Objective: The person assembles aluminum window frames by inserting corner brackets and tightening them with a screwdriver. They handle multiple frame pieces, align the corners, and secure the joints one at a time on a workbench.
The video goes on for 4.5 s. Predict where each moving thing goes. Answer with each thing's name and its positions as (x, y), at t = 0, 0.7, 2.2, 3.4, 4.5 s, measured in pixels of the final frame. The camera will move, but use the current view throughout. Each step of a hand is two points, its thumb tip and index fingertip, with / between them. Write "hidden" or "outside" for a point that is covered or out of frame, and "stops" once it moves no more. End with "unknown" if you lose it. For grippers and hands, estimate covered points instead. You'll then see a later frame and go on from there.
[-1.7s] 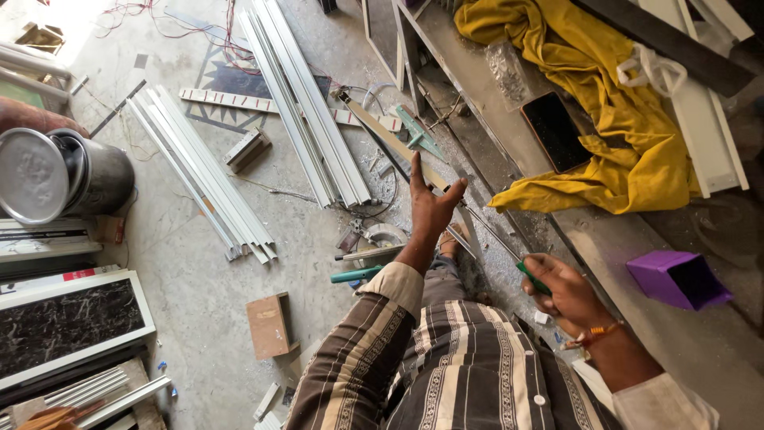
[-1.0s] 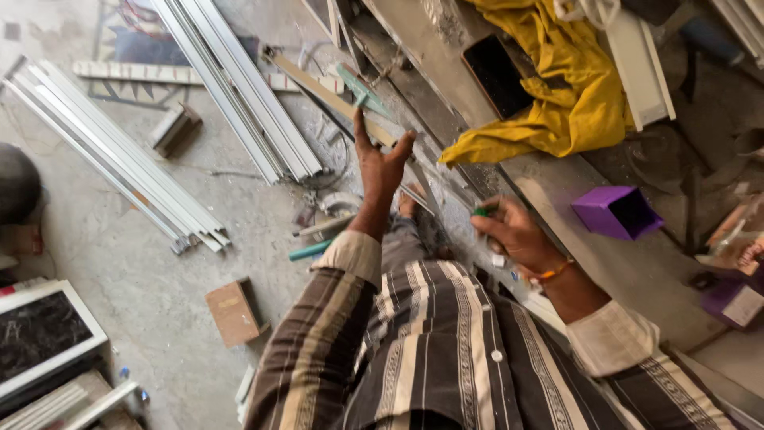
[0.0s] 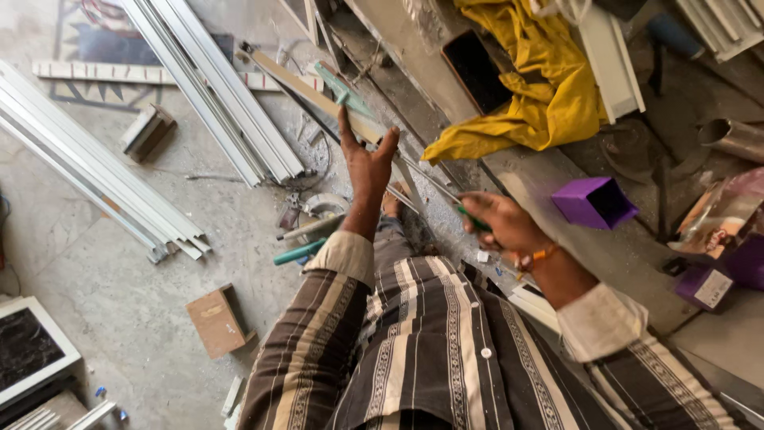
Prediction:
green-handled screwdriver: (446, 195) (438, 200) (443, 195) (445, 188) (560, 164)
left hand: (395, 130)/(339, 105) (397, 136)/(342, 111) (397, 133)/(341, 109) (400, 135)/(344, 110) (369, 132)/(346, 115)
right hand: (465, 204)/(451, 210) (463, 203)/(446, 213) (462, 197)/(446, 204) (462, 214)/(459, 192) (536, 194)/(550, 168)

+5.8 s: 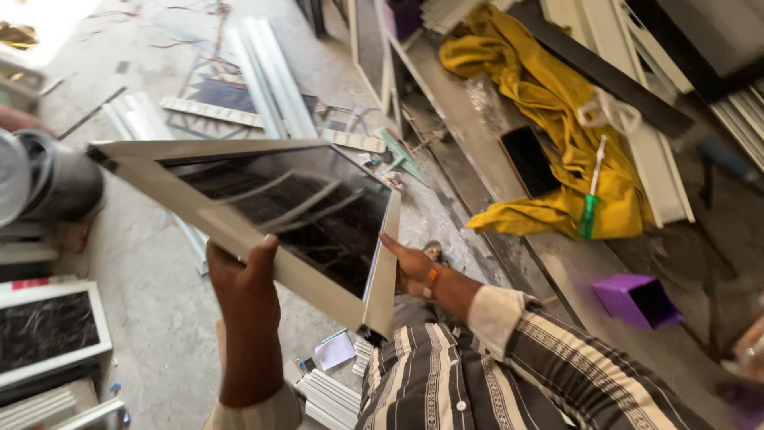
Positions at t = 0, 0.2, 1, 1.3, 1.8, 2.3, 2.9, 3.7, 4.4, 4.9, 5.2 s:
aluminum-framed dark glass panel: (286, 209) (176, 224) (272, 97) (349, 105) (429, 192) (388, 213) (394, 231) (398, 208) (410, 208) (401, 200) (395, 196)
small screw: hidden hidden hidden hidden hidden hidden hidden hidden hidden (517, 277) (480, 256)
left hand: (267, 241)/(245, 230) (222, 350)/(174, 341) (314, 272)/(346, 257) (338, 223)/(313, 213) (380, 155)/(383, 122) (411, 225)/(419, 213) (415, 241)/(420, 236) (439, 246)/(431, 223) (453, 249)/(446, 229) (444, 243)/(437, 224) (435, 240)/(433, 218)
right hand: (383, 240)/(376, 261) (320, 208)/(333, 222) (501, 103)/(555, 52) (495, 229)/(511, 192) (470, 261)/(483, 245) (472, 267)/(464, 248) (463, 277)/(457, 258) (590, 300)/(588, 295) (656, 323)/(656, 316) (532, 285)/(531, 281) (488, 263)/(485, 257)

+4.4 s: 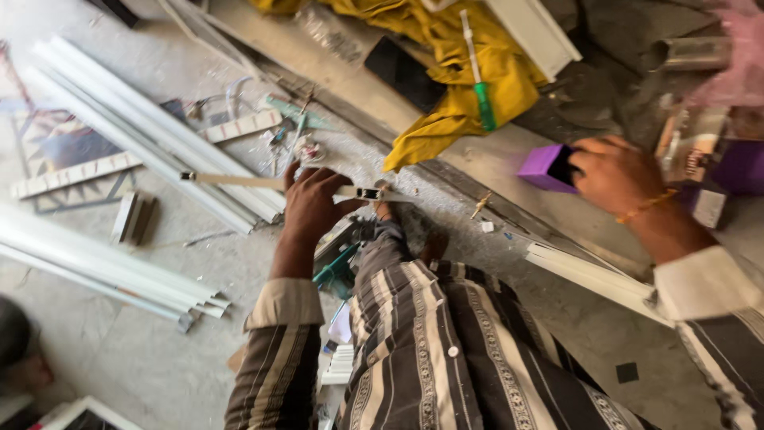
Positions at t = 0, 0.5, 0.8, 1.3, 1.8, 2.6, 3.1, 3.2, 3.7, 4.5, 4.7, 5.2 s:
aluminum-framed dark glass panel: (298, 188) (286, 184) (277, 182) (272, 179) (273, 179) (271, 177) (272, 176) (272, 176) (270, 177) (273, 180) (268, 178) (266, 181)
green-handled screwdriver: (477, 74) (477, 74) (477, 74) (477, 74) (477, 74) (477, 74) (477, 74) (477, 74) (477, 74) (468, 65) (479, 69) (397, 195)
small screw: hidden (436, 199) (392, 198) (375, 190) (370, 188) hidden hidden hidden hidden hidden hidden hidden
left hand: (365, 203)/(348, 186) (355, 202)/(338, 185) (344, 203)/(330, 182) (344, 198)/(331, 176) (345, 198)/(331, 179) (345, 198)/(329, 177) (347, 197)/(332, 176) (347, 196)/(332, 176) (345, 198)/(331, 178) (347, 199)/(328, 180) (354, 199)/(329, 169) (371, 188)/(333, 183)
right hand: (577, 171)/(575, 164) (453, 200)/(451, 196) (402, 202)/(398, 196) (393, 196)/(385, 192) (385, 192)/(378, 188) (365, 192)/(361, 185) (365, 185)/(369, 188) (362, 179)/(366, 196) (358, 187)/(368, 185) (480, 100)/(494, 82) (500, 89)/(494, 79) (441, 209)/(443, 194)

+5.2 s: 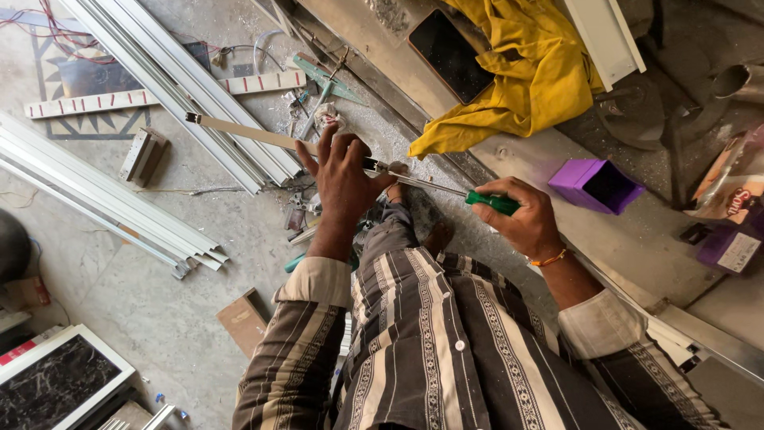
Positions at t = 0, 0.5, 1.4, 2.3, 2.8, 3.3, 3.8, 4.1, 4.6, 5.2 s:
aluminum-framed dark glass panel: (296, 146) (297, 149) (295, 153) (297, 156) (292, 156) stops
green-handled screwdriver: (456, 192) (450, 188) (446, 194) (450, 189) (443, 204) (440, 201) (442, 188) (440, 187) (441, 194) (435, 190)
left hand: (403, 172)/(365, 160) (400, 171)/(361, 162) (393, 172)/(364, 169) (393, 175)/(366, 171) (393, 174)/(364, 174) (390, 174)/(362, 178) (385, 169)/(360, 170) (383, 168)/(360, 168) (388, 166)/(362, 168) (387, 171)/(363, 174)
right hand: (475, 208)/(480, 192) (469, 204)/(474, 191) (469, 202)/(476, 199) (469, 199)/(477, 180) (464, 198)/(457, 219) (466, 218)/(458, 208) (467, 198)/(469, 174) (468, 195)/(467, 173) (466, 192)/(461, 205) (464, 202)/(466, 180)

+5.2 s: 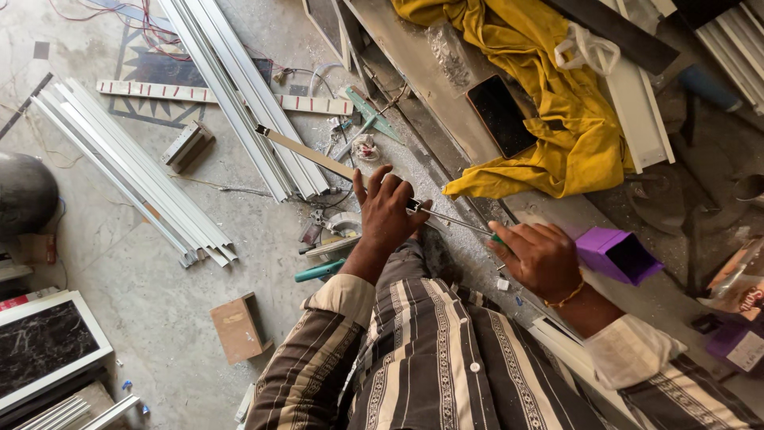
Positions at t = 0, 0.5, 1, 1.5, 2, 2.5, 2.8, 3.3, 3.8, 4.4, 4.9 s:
aluminum-framed dark glass panel: (346, 173) (342, 170) (342, 172) (344, 172) (344, 172) (344, 171) (343, 172) (350, 169) (354, 181) (443, 261) outside
green-handled screwdriver: (472, 227) (468, 235) (466, 237) (470, 234) (467, 236) (470, 234) (468, 234) (603, 112) (598, 106) (600, 133) (600, 133)
left hand: (428, 203)/(406, 201) (429, 204)/(406, 202) (426, 202)/(405, 201) (430, 202)/(407, 199) (428, 203)/(407, 202) (430, 203)/(408, 203) (430, 203)/(408, 203) (437, 218)/(419, 172) (323, 156)/(331, 150) (460, 286)/(468, 279) outside
right hand: (492, 245)/(497, 225) (489, 240)/(473, 247) (486, 244)/(474, 248) (489, 253)/(484, 239) (489, 244)/(475, 240) (485, 248)/(480, 234) (486, 247)/(476, 240) (605, 144)/(618, 122) (584, 144)/(602, 122) (482, 341)/(494, 308) outside

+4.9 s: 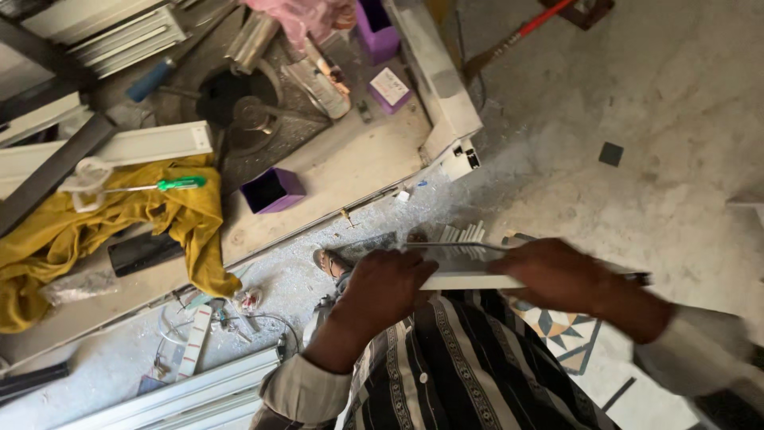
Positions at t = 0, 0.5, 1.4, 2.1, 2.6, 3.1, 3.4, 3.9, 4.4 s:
aluminum-framed dark glass panel: (477, 265) (612, 216) (505, 93) (496, 72) (471, 88) (484, 168) (484, 168) hidden hidden
left hand: (430, 296)/(432, 266) (376, 292)/(372, 264) (313, 338)/(307, 332) (324, 351)/(317, 349) (329, 344)/(321, 341) (333, 347)/(328, 345) (332, 355)/(330, 353) (141, 399)/(144, 399) outside
right hand: (506, 293)/(482, 268) (670, 228)/(676, 214) (536, 71)/(545, 63) (519, 54)/(527, 42) (459, 94)/(456, 77) (506, 108)/(501, 113) (498, 225)/(500, 224) (281, 267)/(281, 265) (129, 338)/(112, 317)

